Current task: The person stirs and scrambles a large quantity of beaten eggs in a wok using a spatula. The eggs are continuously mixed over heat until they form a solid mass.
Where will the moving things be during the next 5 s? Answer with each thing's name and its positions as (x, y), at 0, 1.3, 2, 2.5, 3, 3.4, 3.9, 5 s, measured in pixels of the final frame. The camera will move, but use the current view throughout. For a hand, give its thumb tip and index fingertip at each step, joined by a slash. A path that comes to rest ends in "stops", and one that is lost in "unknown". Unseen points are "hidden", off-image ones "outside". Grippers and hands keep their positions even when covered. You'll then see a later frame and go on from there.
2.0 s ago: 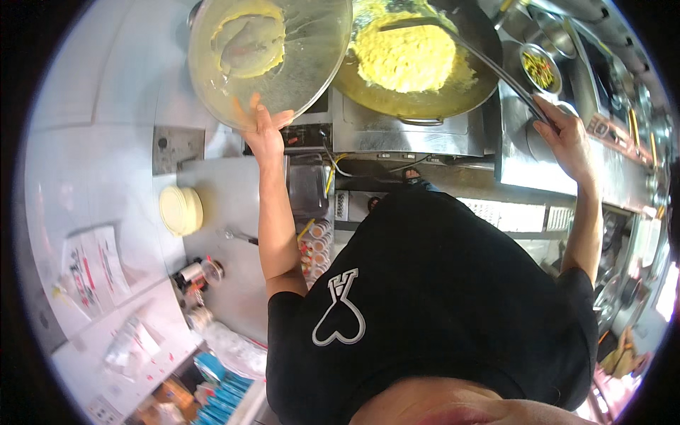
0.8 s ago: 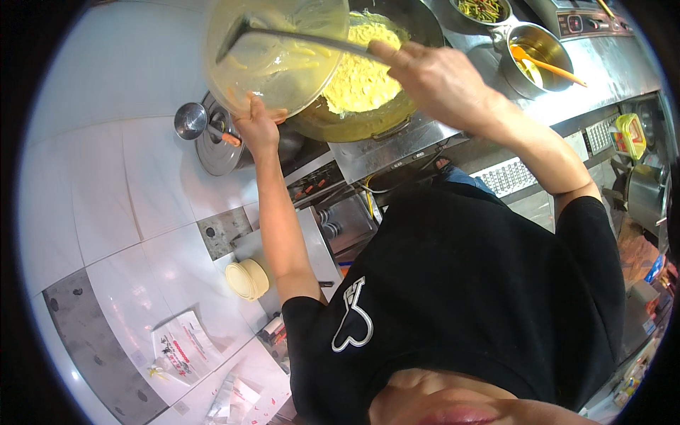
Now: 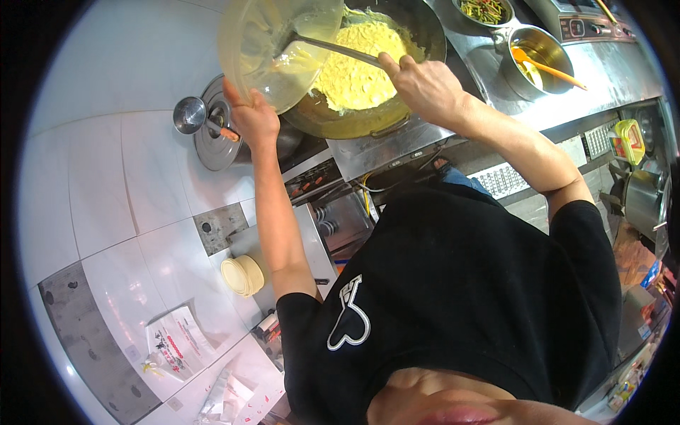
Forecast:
large translucent plastic bowl: (278, 45) (280, 52) (262, 163) (278, 248) (269, 258) stops
long metal spatula: (345, 51) (375, 63) (407, 47) (369, 70) (405, 75) (361, 45) (403, 59) (387, 85)
left hand: (252, 93)/(229, 76) (260, 98)/(229, 89) (276, 209)/(278, 202) (302, 269)/(309, 259) (302, 258)/(311, 247) (321, 220)/(306, 219) (311, 215)/(297, 215) unknown
right hand: (412, 79)/(392, 57) (437, 69)/(413, 53) (447, 56)/(447, 51) (404, 76)/(403, 72) (450, 73)/(455, 69) (396, 60)/(396, 51) (441, 42)/(452, 36) (428, 67)/(442, 66)

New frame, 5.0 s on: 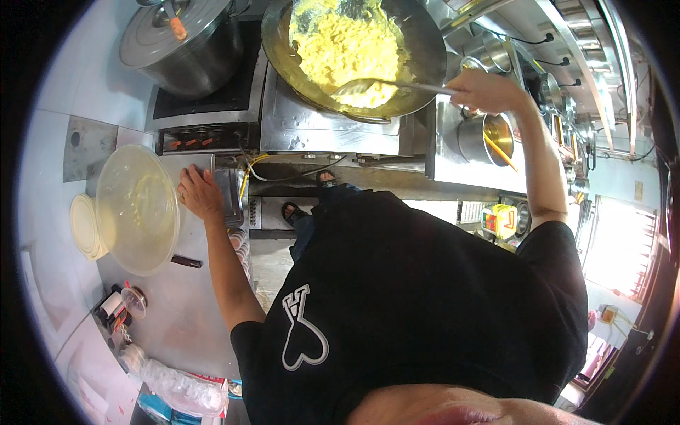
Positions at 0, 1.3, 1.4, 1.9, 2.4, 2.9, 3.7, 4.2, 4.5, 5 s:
long metal spatula: (404, 85) (404, 29) (394, 26) (380, 14) (362, 10) (383, 2) (366, 13) (367, 20) (387, 61) (397, 82)
right hand: (454, 99)/(461, 104) (434, 39)/(444, 47) (423, 35)/(433, 43) (411, 14)/(422, 21) (401, 5)/(411, 7) (420, 4)/(428, 4) (408, 12)/(410, 8) (395, 25)/(400, 25) (443, 67)/(429, 57) (427, 110)/(423, 96)

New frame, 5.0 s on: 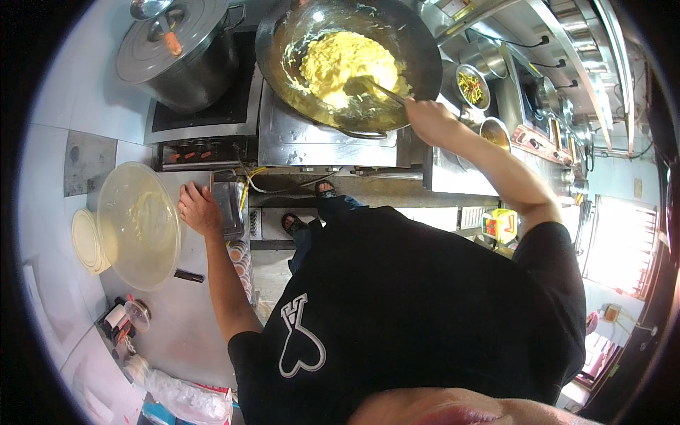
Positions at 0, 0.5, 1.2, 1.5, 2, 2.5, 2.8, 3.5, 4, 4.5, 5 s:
long metal spatula: (390, 93) (373, 60) (400, 74) (363, 49) (421, 107) (368, 46) (395, 82) (377, 41) (447, 80) (357, 23) (425, 96)
right hand: (421, 121)/(416, 107) (394, 90)/(394, 78) (425, 101)/(426, 93) (381, 79)/(384, 74) (461, 118)/(464, 117) (387, 76)/(389, 70) (429, 106)/(429, 103) (403, 71)/(405, 63) (467, 84)/(469, 89) (387, 36)/(390, 38) (476, 118)/(462, 102)

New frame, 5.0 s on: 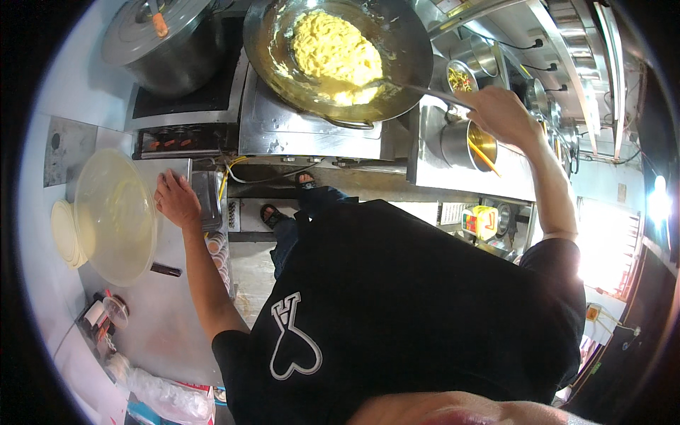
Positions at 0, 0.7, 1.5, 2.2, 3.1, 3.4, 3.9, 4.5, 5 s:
long metal spatula: (420, 90) (351, 44) (355, 37) (418, 95) (406, 91) (355, 51) (410, 73) (357, 42) (383, 92)
right hand: (470, 116)/(457, 99) (373, 73)/(374, 67) (378, 62)/(380, 61) (467, 110)/(463, 104) (455, 111)/(456, 105) (383, 77)/(383, 75) (451, 91)/(451, 88) (371, 71)/(374, 69) (427, 107)/(429, 104)

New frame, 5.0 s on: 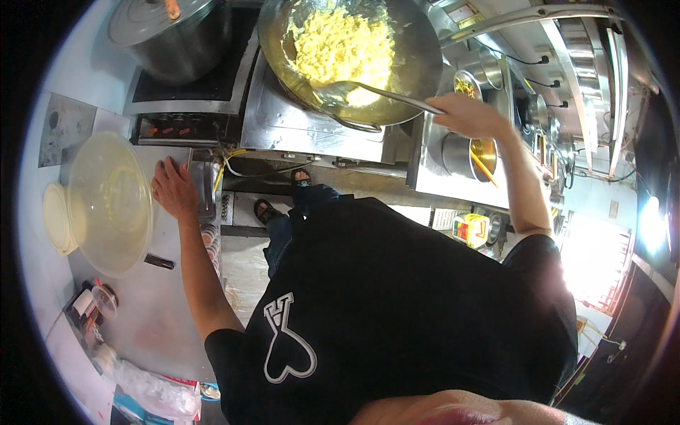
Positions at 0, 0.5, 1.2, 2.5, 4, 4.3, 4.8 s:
long metal spatula: (391, 96) (386, 53) (367, 42) (419, 85) (382, 35) (409, 89) (369, 38)
right hand: (434, 114)/(436, 111) (408, 82)/(411, 80) (379, 75)/(382, 74) (451, 105)/(453, 104) (398, 66)/(399, 64) (446, 117)/(453, 113) (386, 68)/(386, 68)

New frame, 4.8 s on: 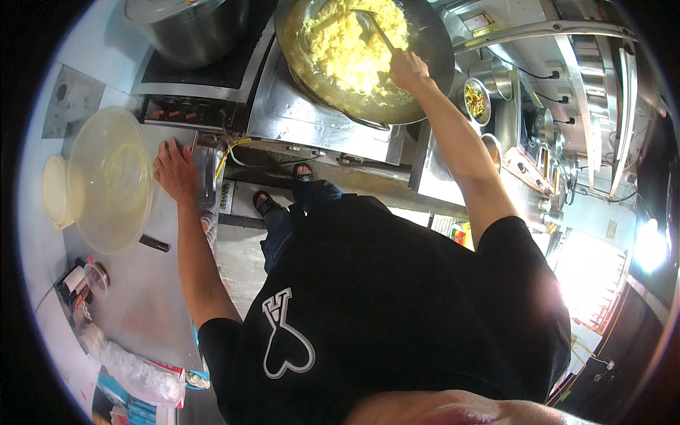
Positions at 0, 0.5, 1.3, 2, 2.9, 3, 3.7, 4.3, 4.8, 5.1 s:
long metal spatula: (384, 37) (413, 95) (401, 102) (381, 45) (418, 48) (429, 56) (411, 30) outside (436, 83) (405, 86)
left hand: (185, 147)/(171, 139) (183, 151)/(170, 142) (174, 134)/(162, 128) (183, 148)/(172, 138) (184, 154)/(172, 142) (183, 155)/(172, 144) (182, 156)/(168, 145) (183, 156)/(170, 144) stops
right hand: (398, 68)/(398, 68) (445, 119)/(451, 118) (399, 144)/(400, 138) (387, 79)/(386, 78) (433, 67)/(432, 74) (443, 72)/(444, 79) (445, 40)/(441, 48) (423, 10)/(423, 17) (476, 107)/(464, 89) (433, 112)/(429, 104)

